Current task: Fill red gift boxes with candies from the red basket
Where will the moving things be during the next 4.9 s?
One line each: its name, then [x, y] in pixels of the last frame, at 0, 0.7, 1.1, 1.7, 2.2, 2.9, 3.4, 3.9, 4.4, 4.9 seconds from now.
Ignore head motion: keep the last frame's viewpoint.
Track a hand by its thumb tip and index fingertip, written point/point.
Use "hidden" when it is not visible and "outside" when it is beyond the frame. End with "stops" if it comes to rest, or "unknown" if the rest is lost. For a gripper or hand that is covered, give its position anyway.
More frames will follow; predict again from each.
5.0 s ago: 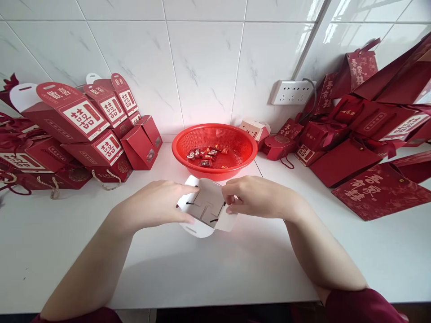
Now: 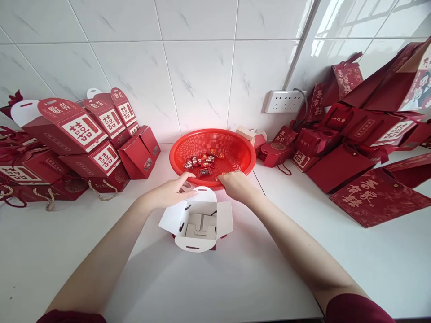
red candy with gold lettering: hidden hidden hidden [216, 170] [205, 182] [203, 203] [201, 190] [209, 197] [205, 191] [206, 191]
left hand: [198, 191]/[196, 178] [191, 176]/[194, 179] [187, 179]/[188, 173] unknown
right hand: [230, 184]/[224, 188] [218, 173]/[216, 169] [217, 169]/[217, 165] [223, 165]/[222, 168] [216, 182]/[216, 185] [208, 213]/[213, 225] [201, 199]/[196, 186] [198, 214]/[192, 193] [203, 202]/[199, 189] [204, 199]/[202, 190]

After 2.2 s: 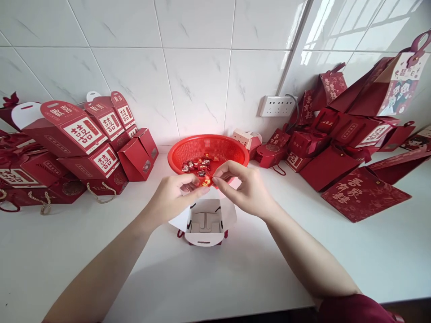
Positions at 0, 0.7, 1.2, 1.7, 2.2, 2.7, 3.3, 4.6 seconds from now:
red candy with gold lettering: [206, 181] [205, 201] [203, 189] [211, 195] [206, 190] [208, 190] [207, 183] [201, 224]
left hand: [210, 191]/[206, 190] [202, 208]/[195, 220] [202, 194]/[188, 205] [204, 195]/[205, 198] [201, 188]/[194, 199] [204, 194]/[201, 196] [202, 191]/[202, 185] [200, 200]/[205, 192]
right hand: [218, 180]/[218, 183] [212, 208]/[216, 219] [203, 197]/[199, 185] [201, 209]/[196, 189] [206, 198]/[202, 187] [207, 196]/[205, 188] [206, 186]/[215, 183] [228, 165]/[225, 166]

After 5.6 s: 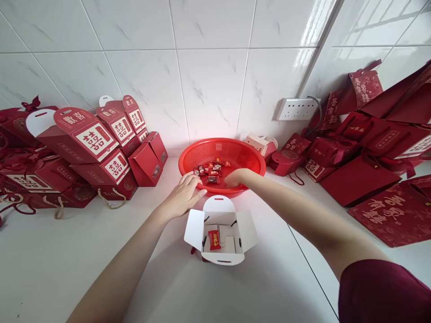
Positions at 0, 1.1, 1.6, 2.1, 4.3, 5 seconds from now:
red candy packet with round white emblem: hidden [223, 194] [225, 200] [222, 231] stops
left hand: [206, 191]/[203, 188] [211, 176]/[214, 177] [230, 207]/[225, 208] [213, 207]/[215, 201] [211, 189]/[206, 190] [211, 190]/[208, 190]
right hand: [221, 187]/[222, 186] [250, 205]/[248, 212] [240, 216]/[240, 214] [239, 221]/[239, 219] [205, 171]/[204, 170] [239, 167]/[234, 170]

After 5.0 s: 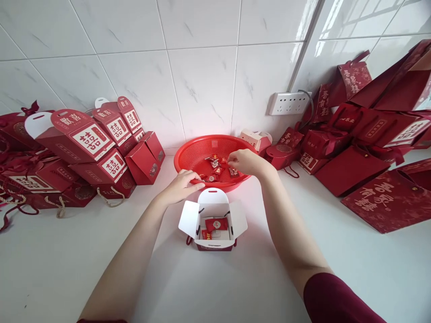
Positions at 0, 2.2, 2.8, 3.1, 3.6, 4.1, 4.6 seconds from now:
dark red candy bar with checkered ends: hidden hidden [213, 161] [206, 163] [220, 186] [219, 179] [219, 176]
left hand: [204, 184]/[202, 185] [205, 184]/[202, 186] [204, 184]/[200, 186] [204, 184]/[201, 186] [197, 172]/[194, 177] [207, 177]/[203, 187] [208, 177]/[203, 187]

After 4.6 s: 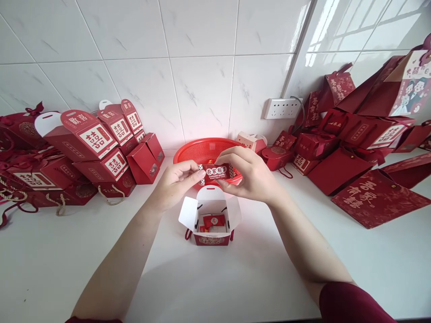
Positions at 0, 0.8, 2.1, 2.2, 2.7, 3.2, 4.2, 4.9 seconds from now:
dark red candy bar with checkered ends: [216, 171] [213, 182] [215, 180] [214, 181] [213, 184] [226, 165] hidden hidden
left hand: [207, 172]/[201, 181] [212, 179]/[213, 180] [208, 187]/[210, 176] [207, 187]/[209, 178] [204, 186]/[207, 181] [205, 188]/[198, 175] [202, 195]/[203, 197] [206, 189]/[206, 185]
right hand: [221, 179]/[217, 168] [218, 186]/[212, 180] [219, 186]/[216, 179] [218, 189]/[216, 180] [217, 191]/[215, 182] [232, 173]/[229, 165] [225, 185]/[225, 185] [219, 204]/[212, 191]

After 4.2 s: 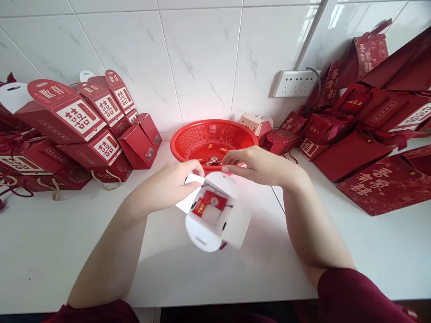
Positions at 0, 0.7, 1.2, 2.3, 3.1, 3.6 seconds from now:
small red gift box with white interior and cord handles: [211, 211] [210, 203] [206, 204] [206, 205] [187, 206] [95, 211]
left hand: [199, 182]/[200, 184] [204, 176]/[204, 171] [201, 190]/[209, 193] [203, 197]/[202, 185] [197, 216]/[193, 202] [97, 202]/[84, 192]
right hand: [225, 171]/[225, 171] [218, 191]/[210, 177] [227, 193]/[216, 179] [214, 184]/[213, 193] [196, 208]/[190, 209] [179, 224]/[172, 227]

